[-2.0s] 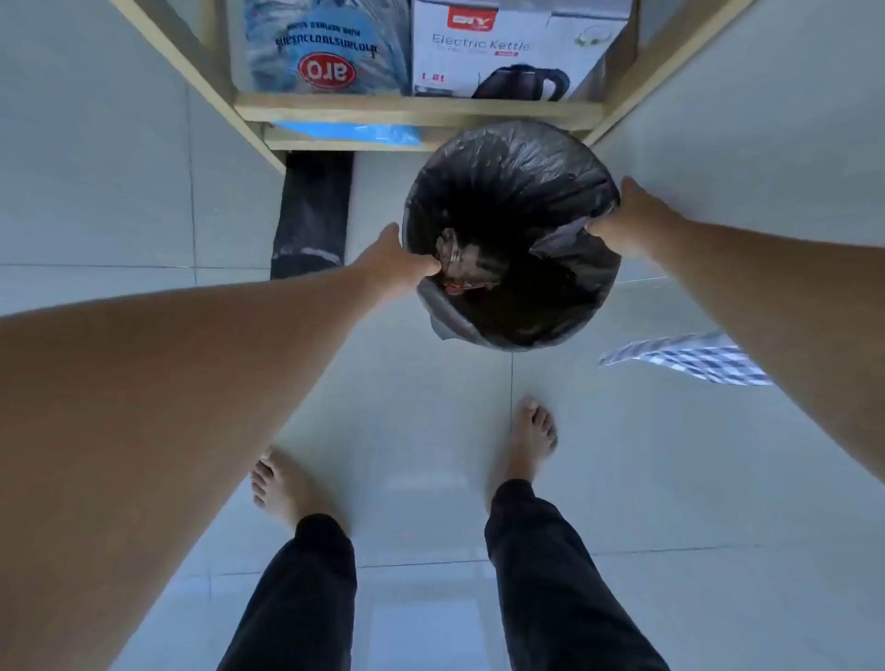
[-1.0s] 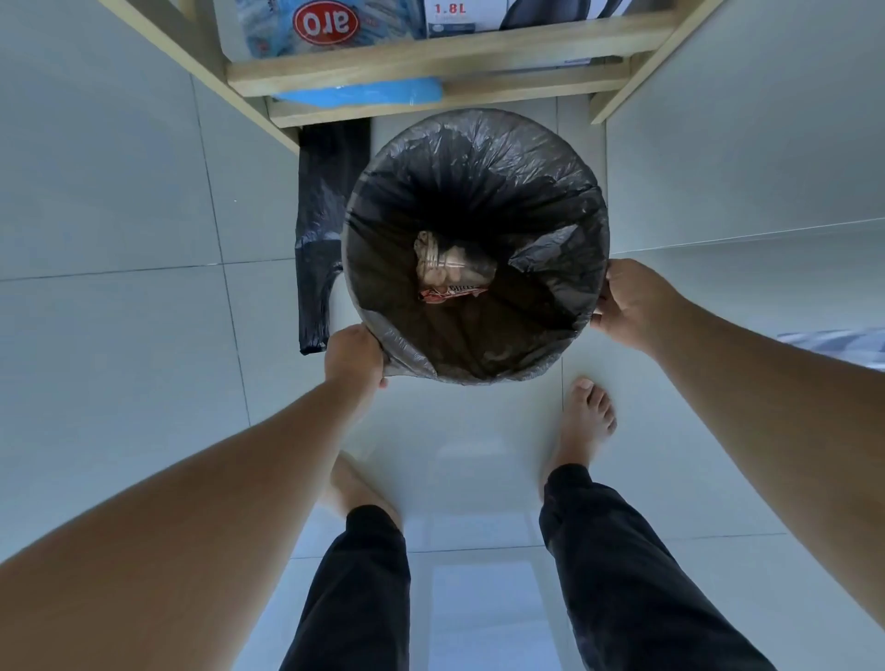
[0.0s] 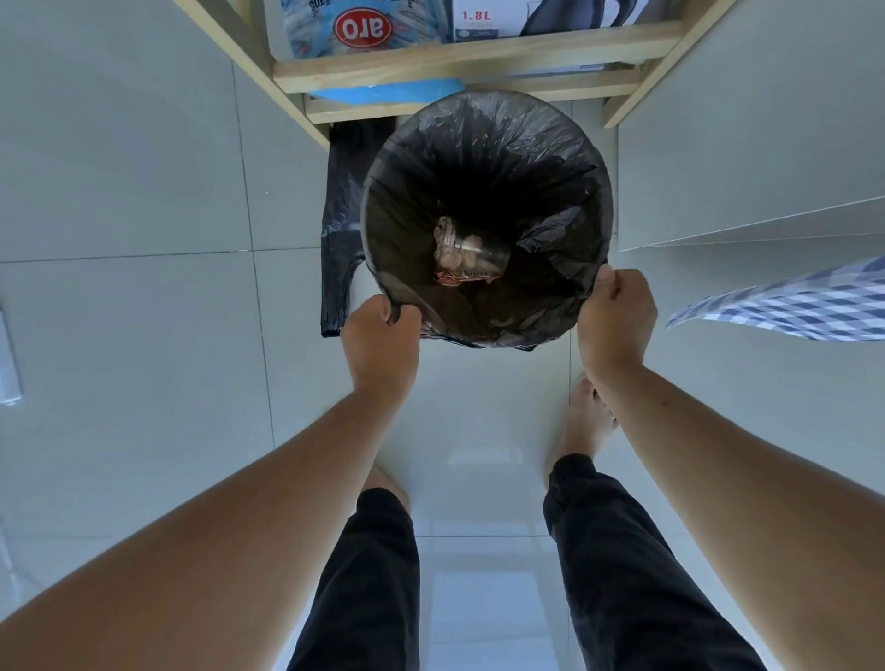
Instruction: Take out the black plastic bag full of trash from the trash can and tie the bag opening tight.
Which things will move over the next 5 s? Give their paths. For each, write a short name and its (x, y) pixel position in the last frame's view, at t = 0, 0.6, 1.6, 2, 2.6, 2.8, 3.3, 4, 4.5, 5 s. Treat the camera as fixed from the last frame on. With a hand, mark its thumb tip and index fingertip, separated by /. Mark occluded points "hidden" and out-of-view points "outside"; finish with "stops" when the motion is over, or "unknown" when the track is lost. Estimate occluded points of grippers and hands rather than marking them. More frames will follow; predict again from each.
black plastic bag with trash: (487, 221) (491, 230) (514, 188) (480, 172) (463, 269) (455, 265) (468, 254) (414, 303) hidden hidden
left hand: (400, 311)/(390, 339) (410, 314)/(377, 274) (375, 230)/(378, 238) (324, 188)/(335, 156) (360, 272)/(392, 256) (340, 262)/(354, 249) (283, 278)/(284, 300) (96, 249)/(69, 273) unknown
right hand: (616, 269)/(600, 288) (582, 284)/(560, 300) (651, 172)/(632, 171) (618, 181)/(596, 169) (534, 194)/(541, 228) (504, 250)/(526, 249) (560, 220)/(580, 205) outside unknown

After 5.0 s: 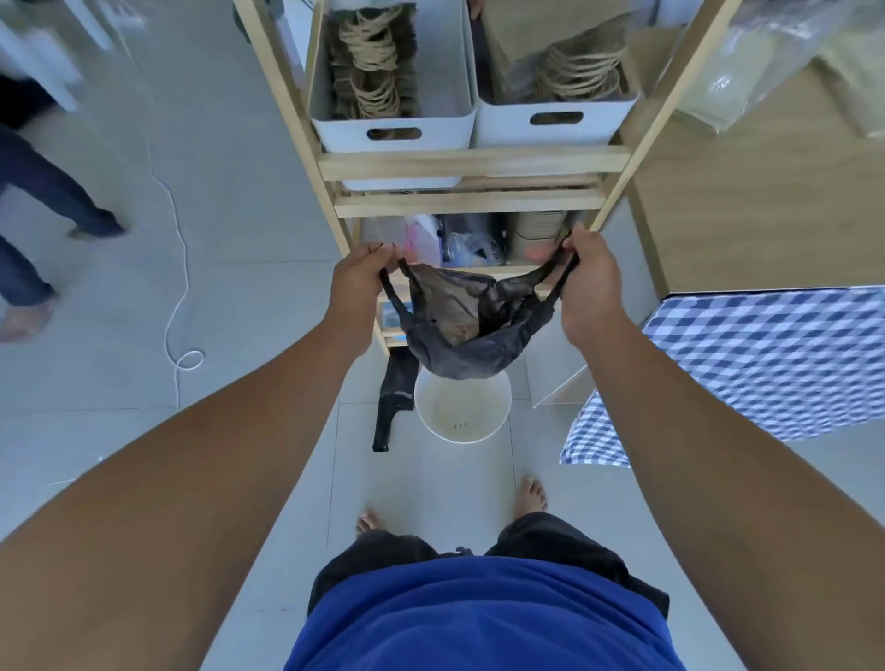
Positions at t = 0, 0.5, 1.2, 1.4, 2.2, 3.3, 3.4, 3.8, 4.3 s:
black plastic bag with trash: (470, 325) (473, 354) (470, 345) (460, 333) (454, 347) (450, 375) (450, 371) (453, 332) (450, 360)
left hand: (395, 254)/(406, 257) (421, 265)/(428, 259) (406, 277)/(418, 274) (406, 266)/(416, 268) (435, 273)/(438, 285) (446, 285)/(439, 287) (446, 285)/(440, 287) (426, 254)/(431, 264) (417, 267)/(424, 270)
right hand: (575, 233)/(568, 246) (534, 269)/(539, 259) (517, 274)/(517, 266) (517, 267)/(517, 260) (479, 280)/(482, 262) (465, 274)/(469, 283) (468, 284)/(469, 284) (496, 266)/(479, 251) (453, 277)/(452, 263)

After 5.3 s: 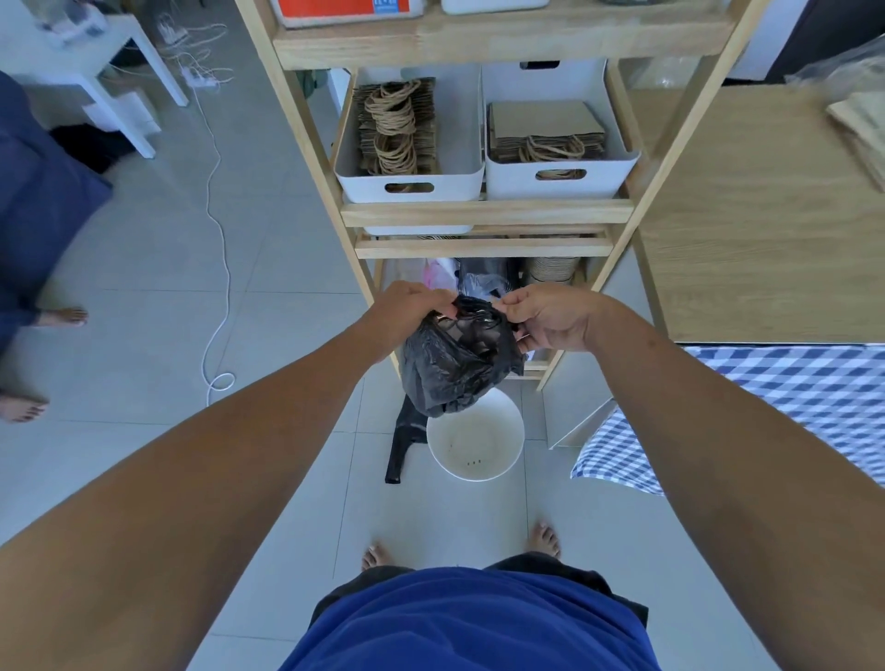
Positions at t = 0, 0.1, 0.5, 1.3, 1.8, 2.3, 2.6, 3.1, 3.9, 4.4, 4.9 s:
black plastic bag with trash: (456, 357) (455, 365) (448, 390) (442, 342) (465, 359) (469, 335) (444, 381) (440, 359) (442, 390) (443, 358) (447, 383)
left hand: (461, 304)/(458, 318) (468, 298)/(459, 319) (441, 307)/(446, 320) (372, 246)/(391, 256) (429, 279)/(432, 291) (383, 269)/(415, 306) (422, 261)/(456, 285) (397, 282)/(404, 299) (467, 309)/(444, 336) (457, 303)/(445, 311) (454, 305)/(441, 311)
right hand: (496, 317)/(487, 324) (493, 312)/(481, 319) (492, 321)/(486, 328) (529, 299)/(528, 312) (490, 252)/(486, 261) (560, 241)/(550, 264) (538, 246)/(532, 270) (531, 280)/(530, 299) (498, 257)/(504, 256) (475, 319)/(473, 326) (463, 338)/(469, 334)

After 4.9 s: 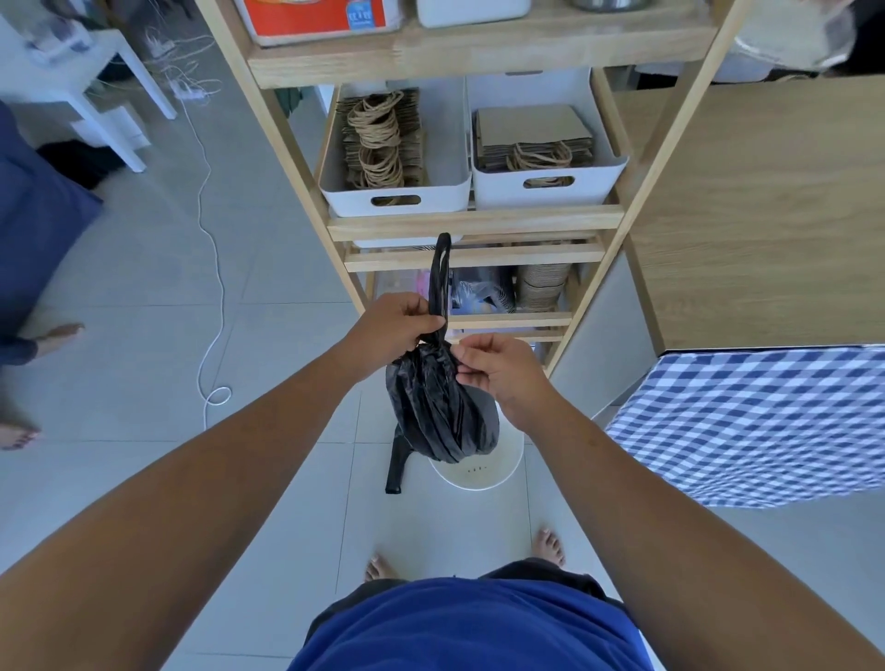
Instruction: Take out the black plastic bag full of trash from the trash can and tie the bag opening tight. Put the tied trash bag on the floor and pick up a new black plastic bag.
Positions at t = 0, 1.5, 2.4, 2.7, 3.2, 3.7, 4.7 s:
black plastic bag with trash: (438, 401) (448, 386) (437, 373) (444, 364) (464, 358) (546, 430) (587, 483)
left hand: (443, 321)/(430, 328) (422, 339)/(435, 340) (409, 317)/(414, 320) (407, 305)/(408, 324) (464, 314)/(443, 295) (526, 401)/(521, 403) (563, 472)/(565, 479)
right hand: (453, 354)/(459, 350) (470, 344)/(447, 338) (500, 325)/(494, 318) (510, 318)/(501, 314) (471, 336)/(479, 337) (571, 423)/(581, 434) (609, 473)/(609, 479)

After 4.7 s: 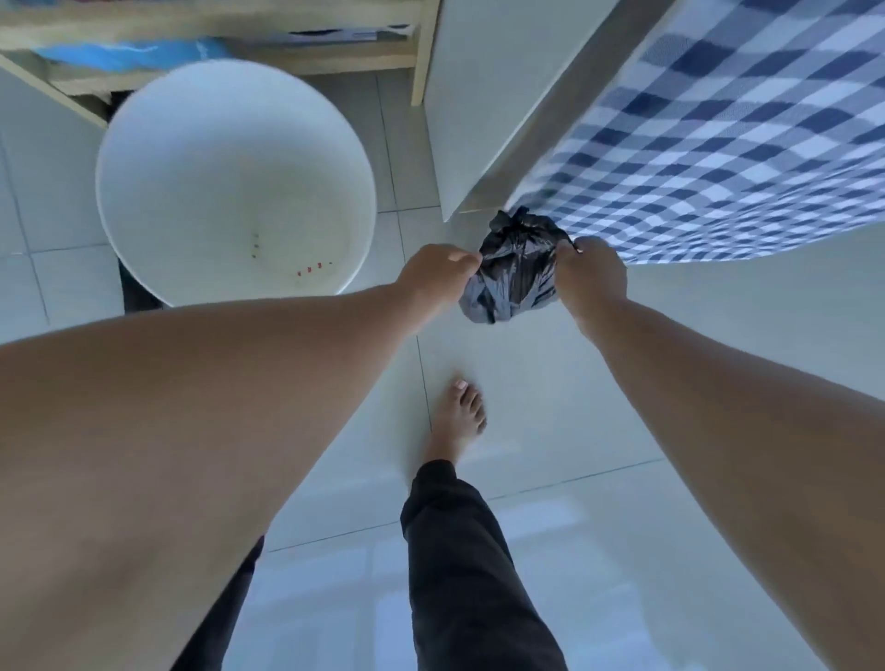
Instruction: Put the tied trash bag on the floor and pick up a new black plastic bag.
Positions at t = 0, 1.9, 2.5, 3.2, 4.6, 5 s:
empty black plastic bag: (138, 293) (178, 199) outside hidden hidden hidden
left hand: (469, 257)/(474, 271) (122, 253)/(124, 273) outside unknown
right hand: (568, 245)/(562, 257) (175, 239)/(212, 225) outside unknown

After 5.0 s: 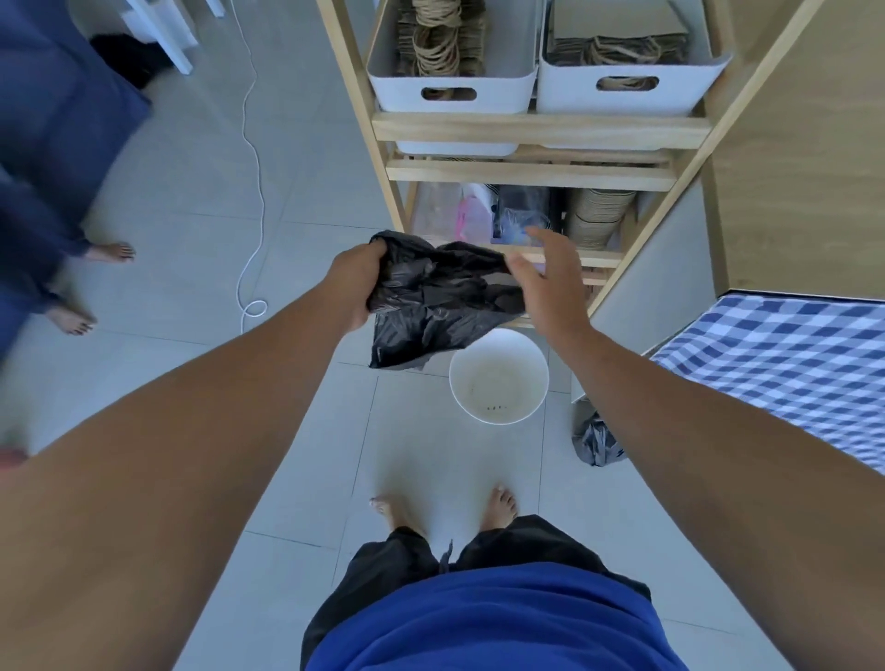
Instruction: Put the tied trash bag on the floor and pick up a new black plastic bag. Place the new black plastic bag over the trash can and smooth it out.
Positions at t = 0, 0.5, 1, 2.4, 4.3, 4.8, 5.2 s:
empty black plastic bag: (436, 297) (455, 315) (460, 316) (490, 368) (504, 356) (505, 363) (504, 353)
left hand: (388, 247)/(401, 257) (422, 279)/(409, 257) (362, 283)/(373, 290) (423, 331)/(428, 330) (474, 323)/(469, 334) (430, 380)/(437, 394) (455, 340)/(462, 342)
right hand: (507, 258)/(519, 236) (508, 269)/(515, 294) (588, 297)/(595, 285) (591, 338)/(575, 328) (551, 370)/(543, 365) (553, 416)/(550, 416) (554, 344)/(561, 339)

